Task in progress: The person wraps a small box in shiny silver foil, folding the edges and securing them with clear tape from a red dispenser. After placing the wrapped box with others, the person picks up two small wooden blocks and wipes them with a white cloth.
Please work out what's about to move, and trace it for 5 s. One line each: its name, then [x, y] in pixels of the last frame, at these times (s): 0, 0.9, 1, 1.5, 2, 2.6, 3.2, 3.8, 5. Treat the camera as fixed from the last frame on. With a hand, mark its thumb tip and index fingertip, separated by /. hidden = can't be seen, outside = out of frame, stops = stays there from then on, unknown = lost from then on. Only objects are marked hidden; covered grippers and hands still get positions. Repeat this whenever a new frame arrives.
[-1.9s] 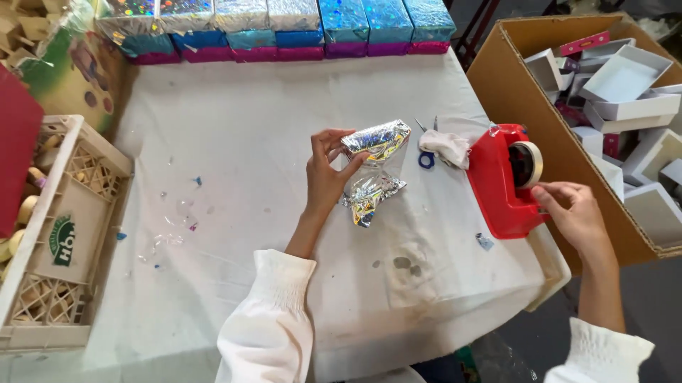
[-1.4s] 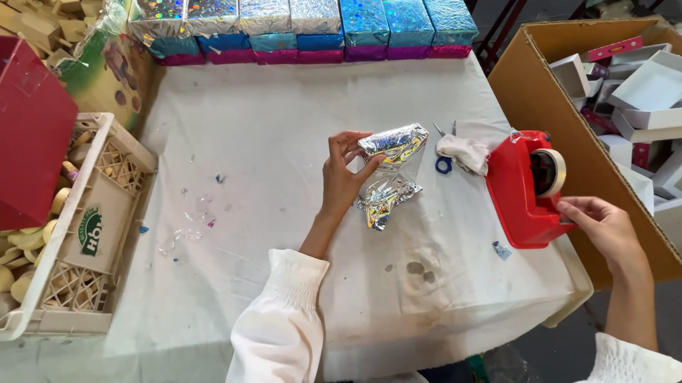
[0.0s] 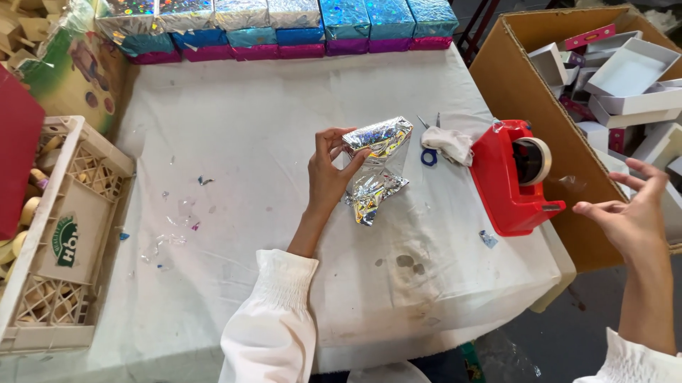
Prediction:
piece of clear tape: hidden hidden hidden hidden hidden hidden [548, 187] [551, 200] [546, 212]
right hand: [577, 209]/[623, 166] [553, 185]/[545, 199] [560, 181]/[547, 196] [564, 159]/[559, 160] [548, 160]/[550, 163] [536, 160]/[552, 151] [555, 194]/[558, 179] [565, 204]/[585, 209] [549, 214]/[570, 224]

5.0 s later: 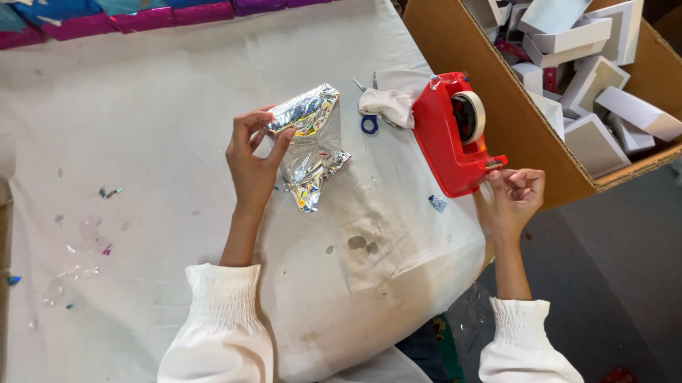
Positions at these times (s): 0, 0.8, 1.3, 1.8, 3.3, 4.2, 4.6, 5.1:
small box wrapped in silver foil: [310, 144] [307, 151] [307, 151] [298, 148] [301, 150] [271, 135] [302, 105] [317, 104]
piece of clear tape: [491, 170] [481, 189] [340, 154] [297, 141] [301, 141] hidden hidden hidden
left hand: [293, 130]/[270, 118] [292, 133]/[269, 120] [289, 134]/[267, 121] [286, 132]/[264, 117] [292, 135]/[263, 116] [212, 131]/[182, 131] [283, 140]/[232, 131] [305, 142]/[244, 112]
right hand: [495, 172]/[515, 179] [487, 186]/[510, 183] [345, 154]/[365, 137] [307, 141]/[327, 133] [306, 134]/[337, 148] [268, 209]/[251, 197] [319, 137]/[310, 136] [330, 138]/[353, 106]

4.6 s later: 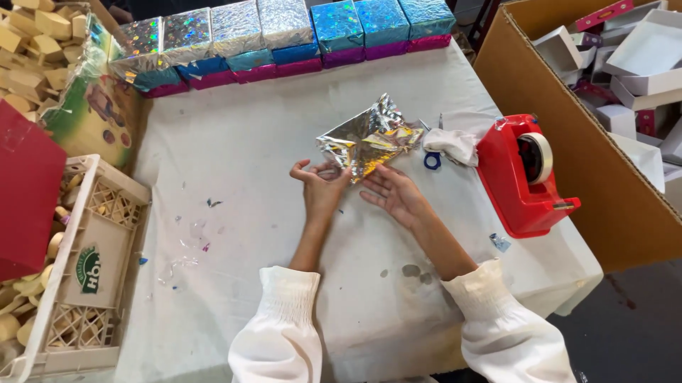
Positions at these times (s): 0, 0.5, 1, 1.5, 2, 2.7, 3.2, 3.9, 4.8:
small box wrapped in silver foil: [368, 140] [380, 140] [384, 160] [373, 163] [389, 165] [364, 161] [362, 156] [369, 155] [370, 165]
left hand: [349, 169]/[308, 160] [367, 171]/[320, 145] [372, 175]/[348, 155] [370, 171]/[349, 146] [400, 169]/[386, 149] [368, 144]/[361, 138] [341, 111]/[340, 109] [356, 123]/[358, 120] [378, 154]/[367, 144]
right hand: [380, 168]/[372, 167] [390, 169]/[412, 142] [405, 162]/[409, 137] [392, 165]/[401, 140] [395, 165]/[404, 139] [387, 165]/[387, 134] [390, 158]/[390, 123] [396, 161]/[409, 135] [395, 159]/[399, 135]

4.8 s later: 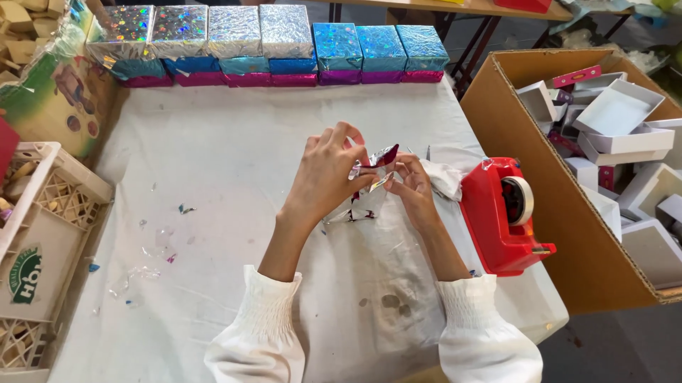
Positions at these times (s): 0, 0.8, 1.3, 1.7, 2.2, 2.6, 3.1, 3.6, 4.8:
left hand: [373, 179]/[363, 167] [384, 156]/[381, 136] [361, 165]/[357, 151] [367, 147]/[361, 142] [394, 197]/[366, 166] [383, 175]/[386, 166] [347, 153]/[331, 159] [348, 187]/[342, 168] [324, 168]/[316, 167]
right hand: [386, 185]/[393, 162] [381, 190]/[392, 165] [381, 192]/[393, 167] [378, 194]/[388, 174] [382, 192]/[389, 172] [380, 188]/[391, 166] [380, 188]/[384, 173] [379, 191]/[385, 173] [376, 194]/[377, 178]

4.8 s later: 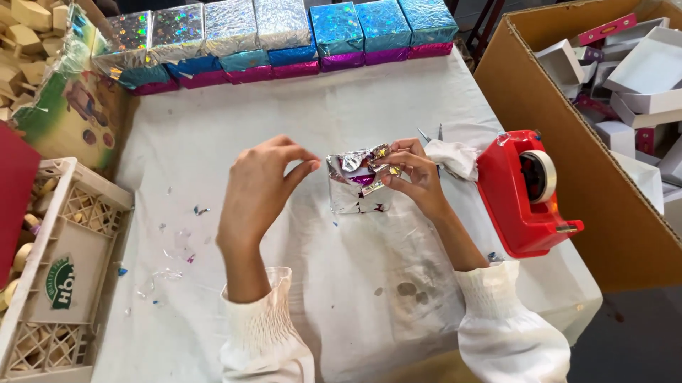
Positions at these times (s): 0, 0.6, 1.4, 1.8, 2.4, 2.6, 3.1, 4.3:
small box wrapped in silver foil: [358, 181] [362, 180] [359, 179] [359, 179] [365, 176] [366, 178] [369, 176] [387, 199]
left hand: [320, 161]/[313, 161] [341, 139]/[343, 136] [345, 179]/[342, 160] [352, 191]/[351, 157] [360, 172]/[352, 158] [361, 157]/[355, 150] [364, 183]/[343, 126] [381, 202]/[393, 169]
right hand: [383, 181]/[383, 165] [384, 182]/[384, 166] [385, 179]/[385, 164] [383, 179]/[383, 162] [387, 168]/[390, 163] [388, 170]/[390, 165] [388, 169]/[391, 164] [393, 172]/[385, 139]

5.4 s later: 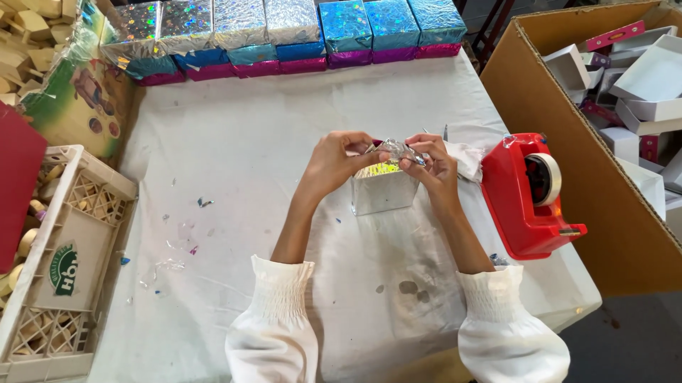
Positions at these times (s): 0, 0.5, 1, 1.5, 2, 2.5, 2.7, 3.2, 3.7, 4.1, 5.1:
small box wrapped in silver foil: [386, 180] [385, 181] [386, 182] [386, 189] [404, 220] [410, 215] [402, 155] [388, 159] [382, 164] [385, 168] [390, 176]
left hand: [386, 158]/[373, 151] [386, 157]/[379, 151] [383, 167]/[376, 137] [376, 173]/[385, 151] [411, 225]/[428, 178] [421, 228]/[407, 165] [410, 173]/[373, 142] [384, 159]/[354, 131] [376, 152]/[368, 148] [382, 149]/[368, 135] [395, 161]/[382, 150]
right hand: [402, 163]/[405, 153] [413, 155]/[413, 165] [410, 156]/[409, 158] [417, 156]/[410, 156] [471, 152]/[426, 125] [451, 142]/[417, 146] [463, 143]/[423, 139] [415, 156]/[433, 140] [414, 156]/[414, 152] [411, 151]/[414, 138] [420, 159]/[412, 138]

